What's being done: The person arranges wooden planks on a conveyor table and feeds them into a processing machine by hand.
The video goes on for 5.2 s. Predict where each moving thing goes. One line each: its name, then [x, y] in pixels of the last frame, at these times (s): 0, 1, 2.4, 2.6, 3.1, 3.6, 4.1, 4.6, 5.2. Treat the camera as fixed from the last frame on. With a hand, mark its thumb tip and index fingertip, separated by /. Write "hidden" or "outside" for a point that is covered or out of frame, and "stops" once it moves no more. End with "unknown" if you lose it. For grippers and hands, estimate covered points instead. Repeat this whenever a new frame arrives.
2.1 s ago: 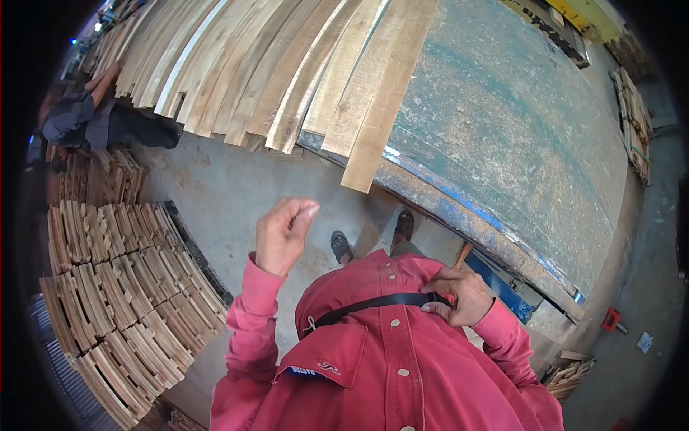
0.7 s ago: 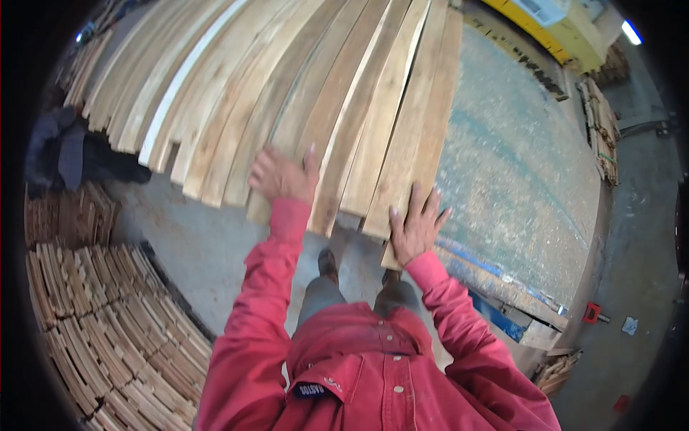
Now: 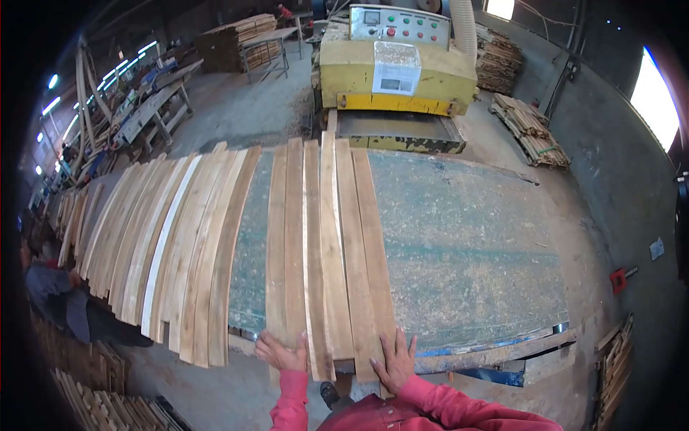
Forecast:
bunch of six wooden planks: [323, 246] [388, 229] [388, 158] [390, 156] [389, 160] [390, 154] [385, 143] [381, 137] [391, 123]
left hand: [303, 336]/[263, 330] [350, 315]/[314, 285] [380, 216]/[357, 194] [378, 206]/[359, 187] [370, 194]/[358, 180] [423, 218]/[411, 198] [334, 215]/[326, 200] [271, 287]/[254, 276] [185, 390]/[180, 392]
right hand: [372, 362]/[384, 335] [417, 319]/[441, 295] [427, 241]/[440, 207] [416, 276]/[418, 241] [426, 279]/[421, 261] [426, 246]/[435, 225] [414, 205]/[421, 187] [412, 191]/[419, 175] [374, 272]/[378, 255]

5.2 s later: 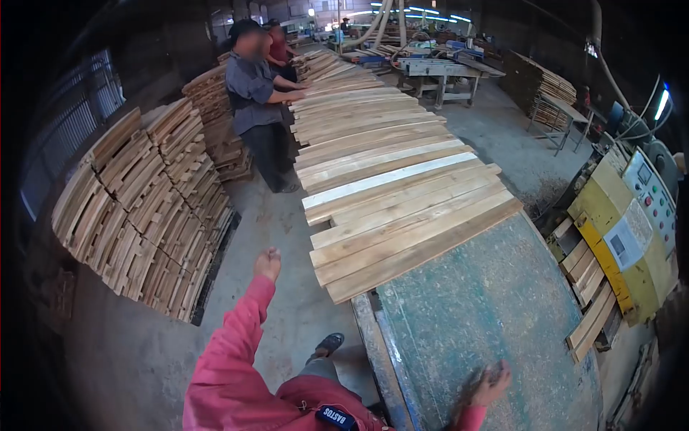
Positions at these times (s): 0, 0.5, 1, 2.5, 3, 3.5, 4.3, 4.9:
bunch of planks with one white plank: [404, 221] [396, 213] [427, 229] [530, 377] [525, 384] [519, 391] [482, 387] [499, 374]
left hand: [279, 252]/[273, 247] [316, 204]/[308, 195] [342, 208]/[340, 199] outside/[467, 407] unknown
right hand: [489, 367]/[504, 360] [396, 299]/[416, 297] [405, 285]/[427, 301] outside unknown

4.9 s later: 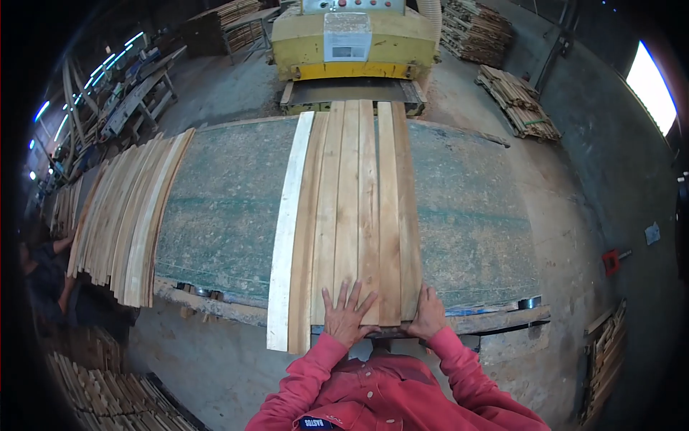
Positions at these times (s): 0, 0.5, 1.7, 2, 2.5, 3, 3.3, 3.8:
bunch of planks with one white plank: [350, 215] [345, 209] [342, 125] [339, 120] [334, 105] stops
bunch of eight mixed-tone wooden planks: [138, 215] [138, 215] [138, 215] [138, 215] [138, 215] [168, 234] [153, 229] [174, 214]
left hand: [378, 332]/[373, 293] [321, 351]/[293, 310] [313, 163]/[308, 144] [307, 154]/[300, 136] [175, 293]/[163, 285] [107, 283]/[114, 290] [120, 291]/[126, 300] [134, 226]/[126, 229]
right hand: [400, 327]/[424, 283] [395, 332]/[427, 282] [373, 167]/[383, 145] [370, 158]/[380, 138] [350, 254]/[360, 247] [176, 268]/[178, 255] [155, 265]/[166, 249] [167, 252]/[184, 239]

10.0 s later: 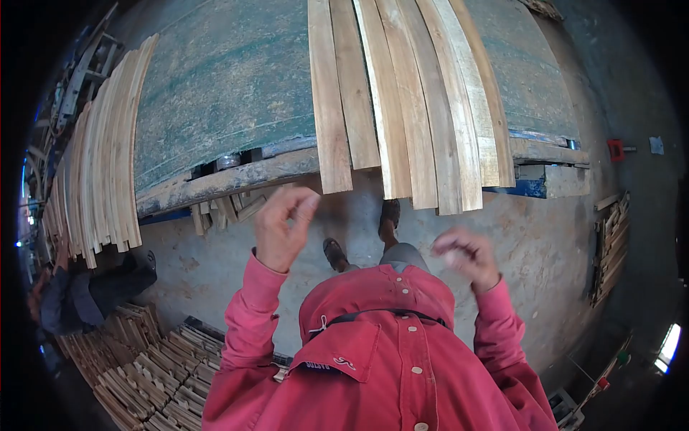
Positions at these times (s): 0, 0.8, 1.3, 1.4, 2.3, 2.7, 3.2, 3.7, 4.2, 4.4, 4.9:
bunch of eight mixed-tone wooden planks: [409, 92] [419, 106] [407, 95] [406, 91] [420, 43] [413, 30] outside outside outside stops
left hand: [309, 196]/[307, 190] [358, 151]/[330, 132] [326, 144]/[303, 125] [328, 146]/[303, 127] [380, 203]/[333, 136] [382, 191]/[337, 131] [380, 101]/[327, 50] outside outside [284, 67]/[266, 52] [147, 278]/[142, 282]
right hand: [443, 257]/[442, 249] [481, 141]/[511, 129] [459, 152]/[497, 140] [462, 158]/[502, 142] [487, 208]/[510, 164] [494, 189]/[510, 146] [482, 99]/[489, 65] outside outside [413, 45]/[413, 41] [270, 82]/[283, 88]

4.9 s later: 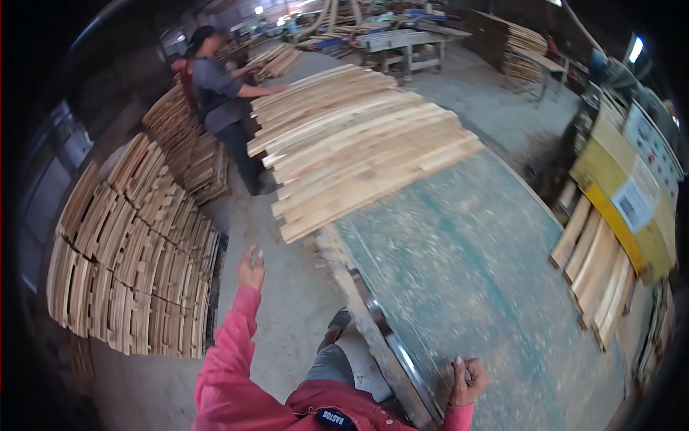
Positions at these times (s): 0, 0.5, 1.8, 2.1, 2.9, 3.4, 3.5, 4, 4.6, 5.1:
bunch of seven pale wooden planks: [371, 172] [363, 179] [431, 251] [476, 323] [499, 354] [504, 352] [507, 353] [511, 351] [548, 304] [559, 289]
left hand: [261, 253]/[255, 245] [278, 169]/[278, 177] [382, 219]/[364, 206] [453, 293]/[432, 271] outside outside/[431, 416] [379, 421]/[416, 391] [389, 402]/[428, 360] [477, 357]/[505, 310] [510, 335]/[529, 307]
right hand: [459, 360]/[456, 370] [367, 250]/[370, 259] [376, 331]/[428, 344] [434, 409]/[474, 419] outside outside outside outside [509, 401]/[548, 392] [545, 368]/[573, 361]

